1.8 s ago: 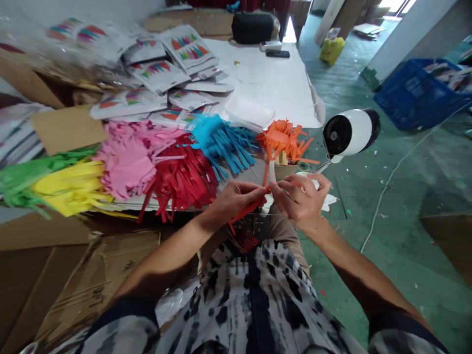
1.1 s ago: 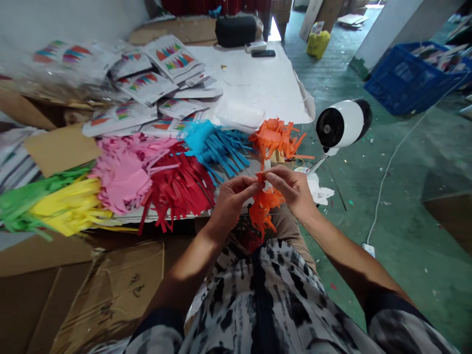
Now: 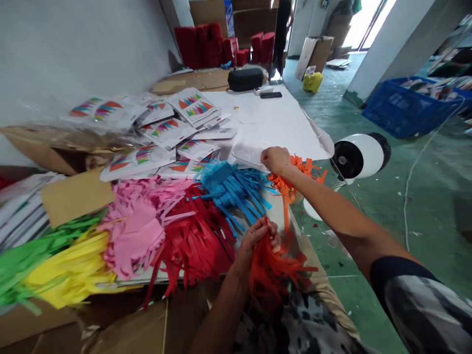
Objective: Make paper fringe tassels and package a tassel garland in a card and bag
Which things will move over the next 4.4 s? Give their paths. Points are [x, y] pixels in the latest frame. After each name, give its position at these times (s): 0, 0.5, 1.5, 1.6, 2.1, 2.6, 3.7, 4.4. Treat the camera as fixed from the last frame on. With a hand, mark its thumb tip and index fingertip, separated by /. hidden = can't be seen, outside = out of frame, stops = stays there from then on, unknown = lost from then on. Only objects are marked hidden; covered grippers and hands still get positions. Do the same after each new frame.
orange paper fringe tassel: [270, 267] [287, 276] [293, 285] [291, 286] [321, 302] [313, 286] [304, 274] [324, 288]
left hand: [268, 226]/[268, 228] [285, 249]/[282, 250] [311, 274]/[311, 272] [311, 274]/[311, 273] [313, 273]/[312, 272] [319, 271]/[318, 272] [326, 271]/[322, 259] [329, 273]/[330, 286]
right hand: [266, 160]/[263, 160] [288, 230]/[287, 226] [317, 272]/[311, 269] [317, 271]/[311, 272] [327, 273]/[320, 270] [331, 268]/[329, 275] [333, 266]/[330, 265] [343, 263]/[333, 265]

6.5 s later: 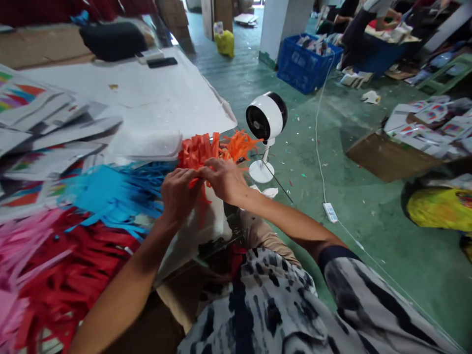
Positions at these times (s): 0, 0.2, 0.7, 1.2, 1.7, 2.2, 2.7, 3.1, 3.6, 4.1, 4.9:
orange fringed paper sheet: [199, 160] [199, 161] [181, 169] [164, 153] [79, 157] [117, 259] outside [173, 296] [155, 259] [192, 252] [190, 244]
left hand: [204, 176]/[204, 179] [200, 178]/[197, 177] [168, 171]/[168, 168] [138, 171]/[136, 158] outside [110, 243]/[98, 247] outside/[172, 312] [185, 307]/[182, 313] [108, 277]/[113, 262] [198, 269]/[202, 254] [189, 244]/[183, 257]
right hand: [209, 177]/[204, 176] [206, 173]/[205, 178] [184, 161]/[182, 163] [153, 127]/[153, 133] [69, 124]/[100, 131] [154, 225]/[148, 215] [197, 300]/[210, 273] [212, 237]/[216, 234] [215, 253]/[205, 265] [225, 248]/[216, 244] [214, 229]/[223, 232]

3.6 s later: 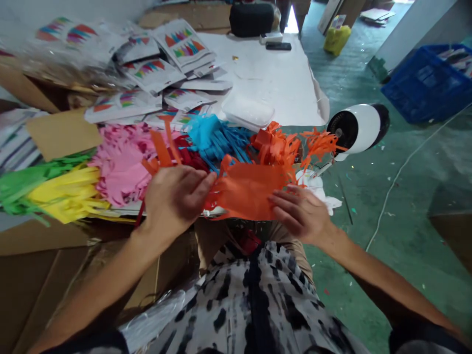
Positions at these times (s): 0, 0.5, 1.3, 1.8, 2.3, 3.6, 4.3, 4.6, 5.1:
orange fringed paper sheet: [249, 191] [256, 206] [254, 202] [253, 201] [261, 200] [256, 207] [256, 206] [261, 205] [247, 206]
left hand: [211, 185]/[212, 179] [247, 221]/[254, 213] [245, 200]/[236, 207] [246, 197]/[236, 199] [260, 230]/[265, 206] [244, 210]/[242, 212] [244, 205]/[239, 208] [252, 211]/[260, 207] [226, 213]/[234, 211]
right hand: [278, 216]/[268, 219] [273, 220]/[267, 213] [270, 200]/[273, 207] [266, 197]/[269, 202] [277, 203]/[276, 190] [270, 208]/[274, 209] [266, 199]/[278, 207] [268, 199]/[275, 200] [272, 212]/[266, 209]

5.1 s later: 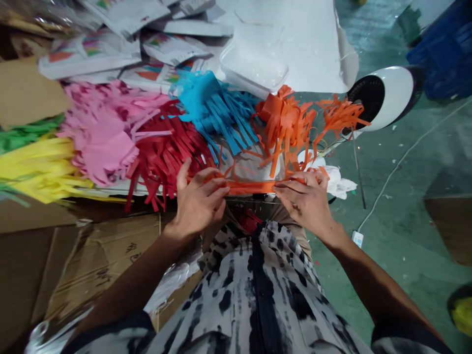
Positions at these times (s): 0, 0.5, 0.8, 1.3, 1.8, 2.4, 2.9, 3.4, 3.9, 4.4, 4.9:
orange fringed paper sheet: [251, 187] [265, 184] [261, 184] [261, 185] [256, 183] [263, 183] [262, 181] [260, 181] [264, 188] [260, 201] [261, 214]
left hand: [228, 194]/[237, 193] [257, 188]/[255, 188] [252, 185]/[245, 186] [252, 182]/[247, 178] [238, 181]/[247, 180] [258, 184]/[255, 185] [254, 182]/[251, 183] [250, 180]/[244, 178] [255, 200]/[262, 193] [255, 211]/[262, 205] [265, 220]/[260, 220]
right hand: [280, 194]/[273, 191] [276, 189]/[275, 187] [277, 185]/[278, 189] [275, 182]/[277, 184] [283, 189]/[270, 186] [270, 184]/[271, 183] [271, 181]/[274, 180] [274, 180]/[276, 178] [273, 187]/[270, 183] [267, 203]/[259, 201] [271, 212]/[263, 210]

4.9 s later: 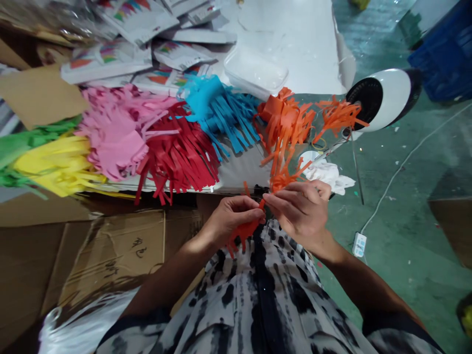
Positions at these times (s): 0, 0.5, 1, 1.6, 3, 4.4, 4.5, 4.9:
orange fringed paper sheet: [261, 206] [255, 207] [269, 214] [260, 198] [247, 191] [262, 202] stops
left hand: [265, 211]/[261, 212] [272, 186]/[263, 189] [281, 204]/[276, 200] [271, 180]/[265, 182] [254, 164]/[252, 168] [284, 191]/[279, 192] [286, 191]/[281, 191] [287, 184]/[283, 187]
right hand: [270, 204]/[263, 202] [265, 180]/[264, 183] [282, 201]/[279, 199] [336, 137]/[328, 136] [260, 152]/[259, 156] [290, 185]/[288, 188] [292, 184]/[290, 188] [295, 183]/[292, 186]

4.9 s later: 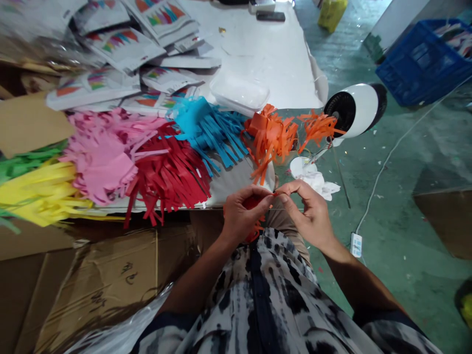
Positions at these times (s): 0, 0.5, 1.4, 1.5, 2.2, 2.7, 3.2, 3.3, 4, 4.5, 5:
orange fringed paper sheet: [254, 211] [258, 207] [280, 209] [281, 205] [305, 129] stops
blue fringed paper sheet: [205, 127] [205, 127] [205, 127] [205, 127] [205, 127] [205, 127] [207, 123] [207, 124] [192, 126] stops
left hand: [275, 197]/[272, 199] [280, 198]/[274, 196] [284, 203]/[281, 216] [288, 198]/[285, 210] [273, 152]/[276, 142] [253, 144]/[259, 137] [191, 120]/[185, 113] [191, 120]/[187, 114] [164, 101]/[172, 106] [168, 120]/[171, 116] [162, 129]/[164, 118]
right hand: [282, 196]/[280, 198] [286, 194]/[283, 198] [299, 194]/[296, 197] [299, 190]/[292, 192] [304, 151]/[292, 142] [306, 181]/[299, 180] [292, 169]/[297, 168] [263, 142]/[269, 144] [200, 118]/[204, 125] [193, 112]/[189, 103] [192, 112]/[195, 113]

